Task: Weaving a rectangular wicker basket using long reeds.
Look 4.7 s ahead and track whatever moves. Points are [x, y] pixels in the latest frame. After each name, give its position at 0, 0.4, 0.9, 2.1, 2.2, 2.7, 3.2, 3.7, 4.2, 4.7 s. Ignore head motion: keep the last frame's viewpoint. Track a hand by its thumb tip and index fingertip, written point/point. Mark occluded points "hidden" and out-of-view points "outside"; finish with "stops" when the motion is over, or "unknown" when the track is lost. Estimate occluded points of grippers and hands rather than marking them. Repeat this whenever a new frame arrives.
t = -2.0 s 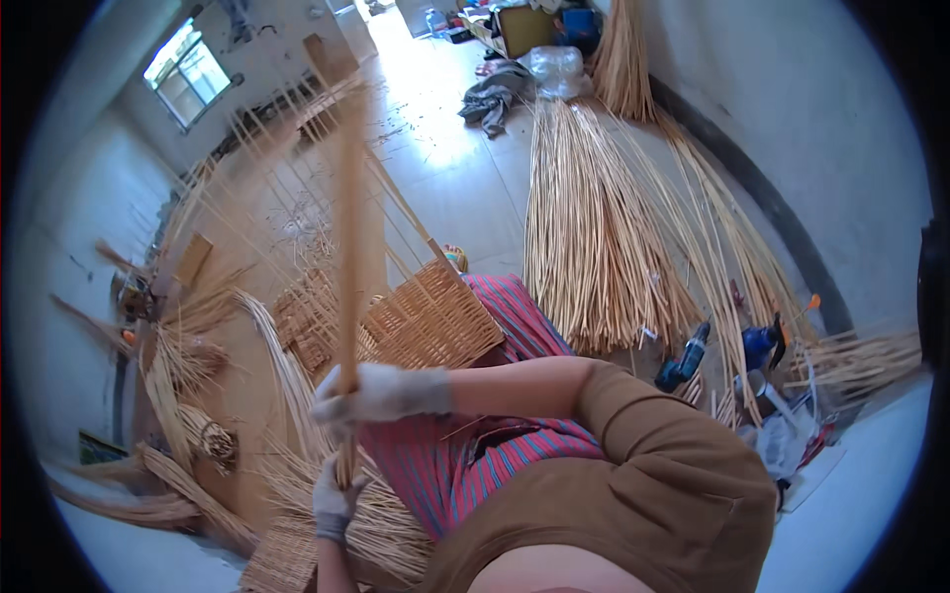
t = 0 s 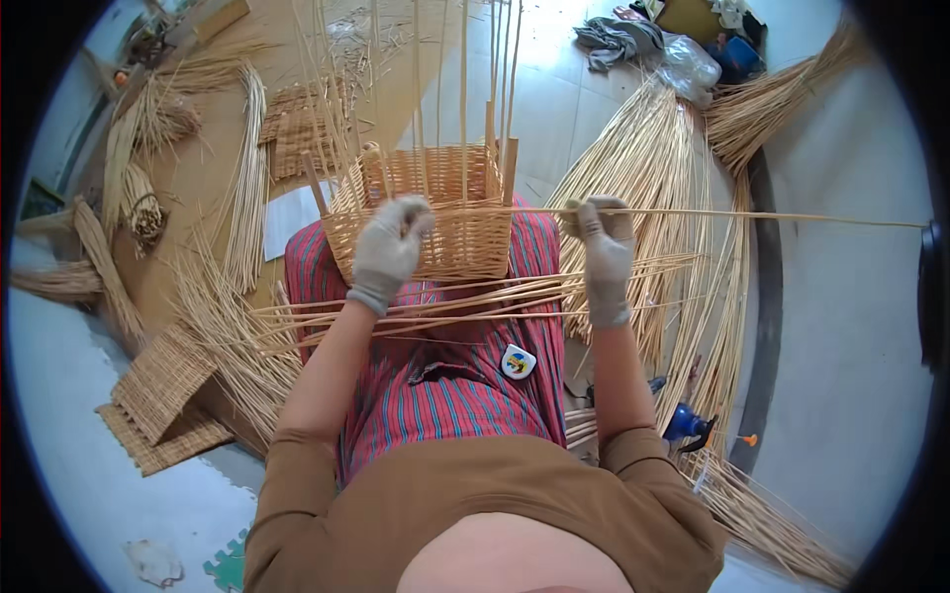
long single reed: [653, 212] [573, 212] [605, 168] [549, 199] stops
long single reed: hidden hidden hidden [524, 278] [504, 258] [537, 187] [549, 203] [430, 139] [603, 184] [518, 166]
left hand: [425, 219]/[417, 206] [393, 228]/[370, 184] [448, 203]/[444, 211] [403, 295]/[395, 275] [393, 282]/[390, 278] [354, 219]/[335, 191] [359, 221]/[343, 189] [416, 194]/[421, 209] [428, 183]/[405, 206] [483, 192]/[474, 207]
right hand: [582, 206]/[585, 201] [553, 207]/[554, 208] [525, 189]/[528, 192] [488, 279]/[478, 292] [444, 306]/[428, 314] [576, 187]/[577, 184] [533, 207]/[533, 202] [432, 91]/[420, 60] [532, 191]/[523, 189] [538, 132]/[532, 126]

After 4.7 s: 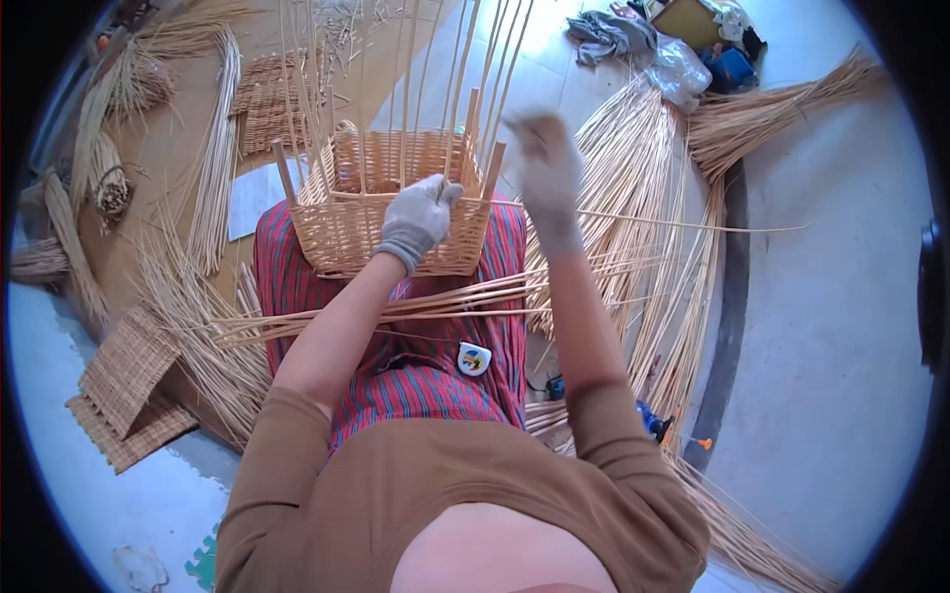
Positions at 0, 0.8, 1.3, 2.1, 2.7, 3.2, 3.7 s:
rectangular wicker basket: [393, 205] [389, 204] [369, 188] [401, 200] [394, 186] stops
long single reed: [497, 163] [617, 160] [346, 263] hidden hidden hidden hidden
long single reed: hidden hidden hidden hidden [516, 283] [509, 276] [518, 252]
left hand: [458, 186]/[446, 200] [487, 208]/[479, 148] [441, 187]/[429, 144] [321, 123]/[296, 103] [272, 191]/[263, 175] [336, 256]/[336, 247] [343, 262]/[356, 255]
right hand: [522, 132]/[517, 126] [609, 168]/[600, 149] [433, 199]/[438, 177] [490, 175]/[501, 173] [419, 286]/[421, 276] [417, 290]/[426, 287] [433, 262]/[431, 237]

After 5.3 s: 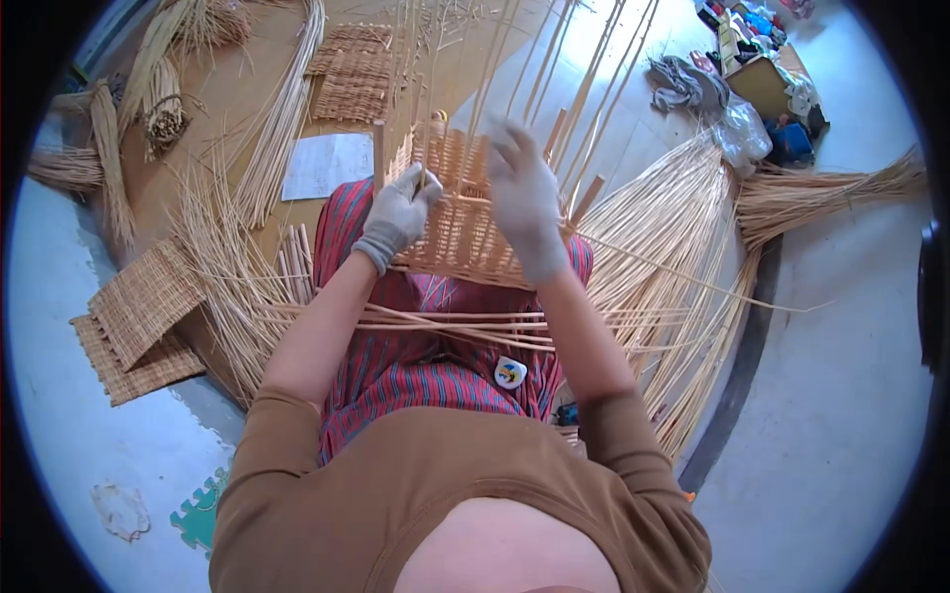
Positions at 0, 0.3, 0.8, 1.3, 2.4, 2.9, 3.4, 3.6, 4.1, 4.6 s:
rectangular wicker basket: [472, 208] [471, 207] [503, 213] [479, 208] [490, 206] [490, 206] [486, 206] [484, 205] [477, 198] [469, 203]
long single reed: [482, 148] [564, 143] [658, 241] [574, 192] [674, 288] stops
long single reed: hidden hidden hidden hidden [535, 292] [506, 300] [449, 409] [458, 396] [498, 384] [584, 240]
left hand: [438, 186]/[435, 190] [440, 184]/[437, 185] [449, 164]/[442, 140] [511, 192]/[494, 206] [393, 270]/[392, 262] [359, 209]/[356, 181] [393, 200]/[390, 176] [389, 210]/[389, 174] [359, 119]/[385, 164] [389, 164]/[405, 173]
right hand: [492, 154]/[508, 120] [543, 180]/[561, 154] [596, 217]/[600, 213] [604, 180]/[622, 156] [516, 287]/[525, 284] [471, 265]/[427, 255] [347, 295]/[343, 266] [358, 285]/[350, 266] [414, 276]/[435, 299] [493, 210]/[510, 208]

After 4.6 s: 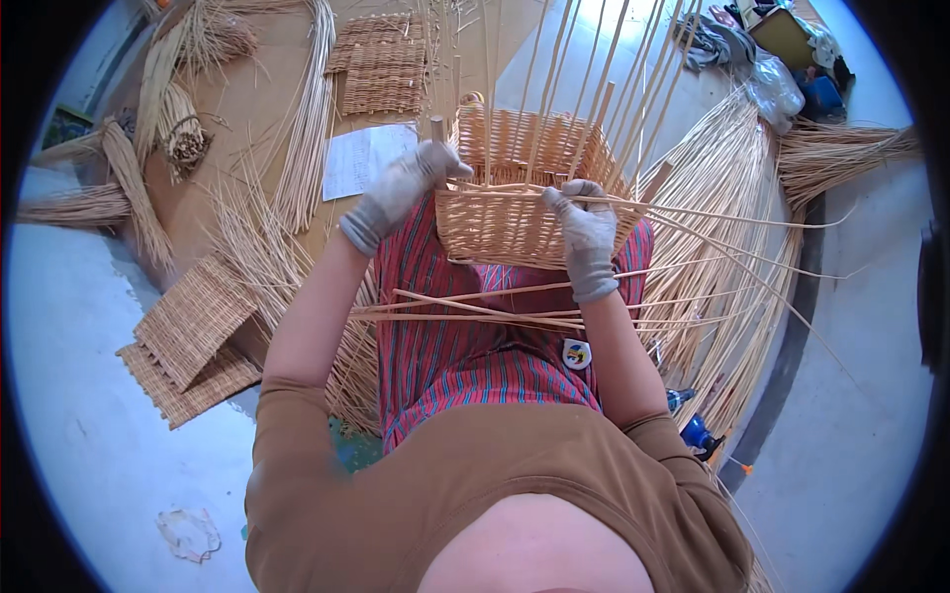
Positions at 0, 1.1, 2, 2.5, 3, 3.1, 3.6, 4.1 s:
rectangular wicker basket: [527, 190] [519, 190] [528, 191] [533, 196] [523, 191] [526, 192] [532, 202] [554, 184]
long single reed: [646, 216] [640, 178] [684, 205] [705, 211] [688, 213] [632, 133] [740, 188] [503, 247]
left hand: [434, 156]/[451, 163] [481, 160]/[443, 168] [525, 172]/[515, 180] [547, 160]/[520, 158] [600, 185]/[588, 186] [597, 171]/[575, 168] [621, 218]/[633, 155] [591, 212]/[604, 166]
right hand: [547, 191]/[565, 188] [589, 175]/[588, 161] [607, 177]/[621, 167] [650, 196]/[651, 181] [688, 198]/[697, 201] [649, 105]/[655, 84] [718, 189]/[731, 173] [551, 243]/[530, 213]

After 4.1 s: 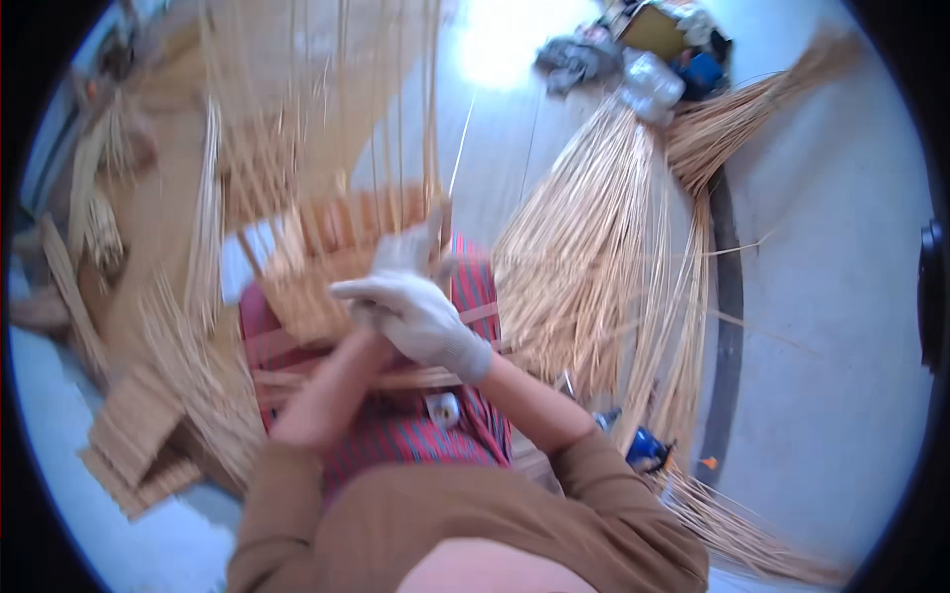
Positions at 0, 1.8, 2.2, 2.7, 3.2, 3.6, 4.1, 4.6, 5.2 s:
rectangular wicker basket: [353, 264] [368, 279] [367, 275] [367, 275] [367, 275] [371, 276] [368, 281] [362, 288] [384, 282]
long single reed: hidden hidden [467, 325] [577, 265] [587, 264] [534, 228] [549, 212] [547, 203] [337, 290]
left hand: [397, 280]/[406, 232] [398, 228]/[418, 203] [356, 334]/[360, 322] [393, 306]/[393, 292] [387, 268]/[377, 245] [422, 259]/[420, 269] [411, 263]/[401, 250] [447, 273]/[438, 221] [380, 252]/[386, 230]
right hand: [373, 316]/[344, 294] [439, 306]/[451, 268] [457, 326]/[466, 311] [500, 272]/[498, 261] [506, 267]/[510, 261] [494, 234]/[495, 222] [500, 219]/[513, 206] [552, 213]/[524, 198] [444, 240]/[450, 222]

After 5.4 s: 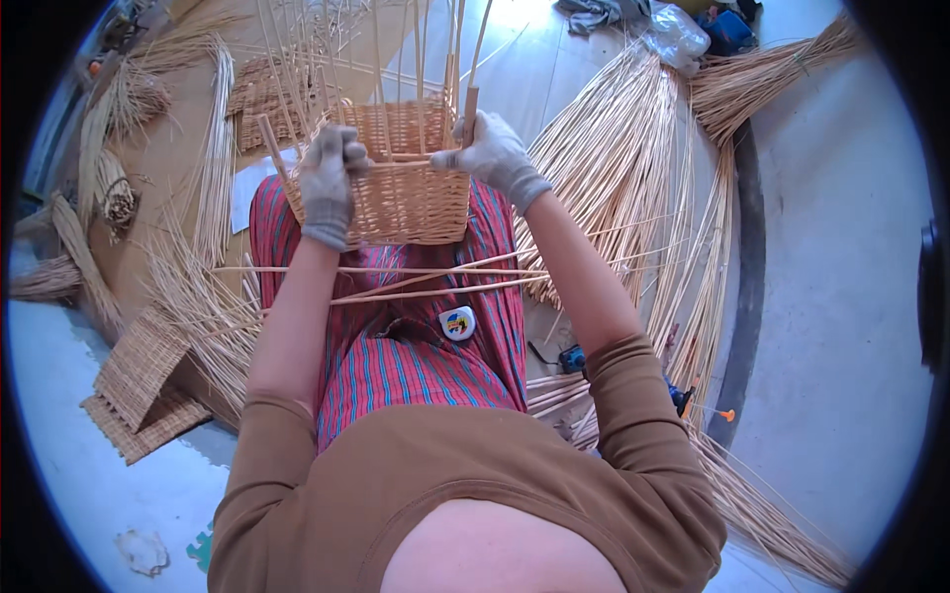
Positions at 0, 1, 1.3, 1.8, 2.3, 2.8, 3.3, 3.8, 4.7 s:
long single reed: hidden [528, 142] [558, 139] [560, 163] [406, 74] [550, 153] stops
long single reed: hidden hidden hidden hidden hidden [452, 283] [508, 170] [567, 153] [468, 94]
left hand: [337, 121]/[355, 125] [314, 217]/[314, 211] [369, 262]/[354, 260] [401, 177]/[384, 132] [414, 146]/[412, 166] [378, 206]/[373, 172] [335, 235]/[342, 231] [326, 194]/[308, 162] [381, 158]/[375, 175]
right hand: [430, 163]/[461, 139] [577, 152]/[549, 142] [585, 135]/[582, 131] [572, 157]/[571, 157] [436, 38]/[433, 13] [438, 279]/[445, 270] [435, 222]/[431, 192] [533, 154]/[533, 152] [470, 99]/[488, 70]

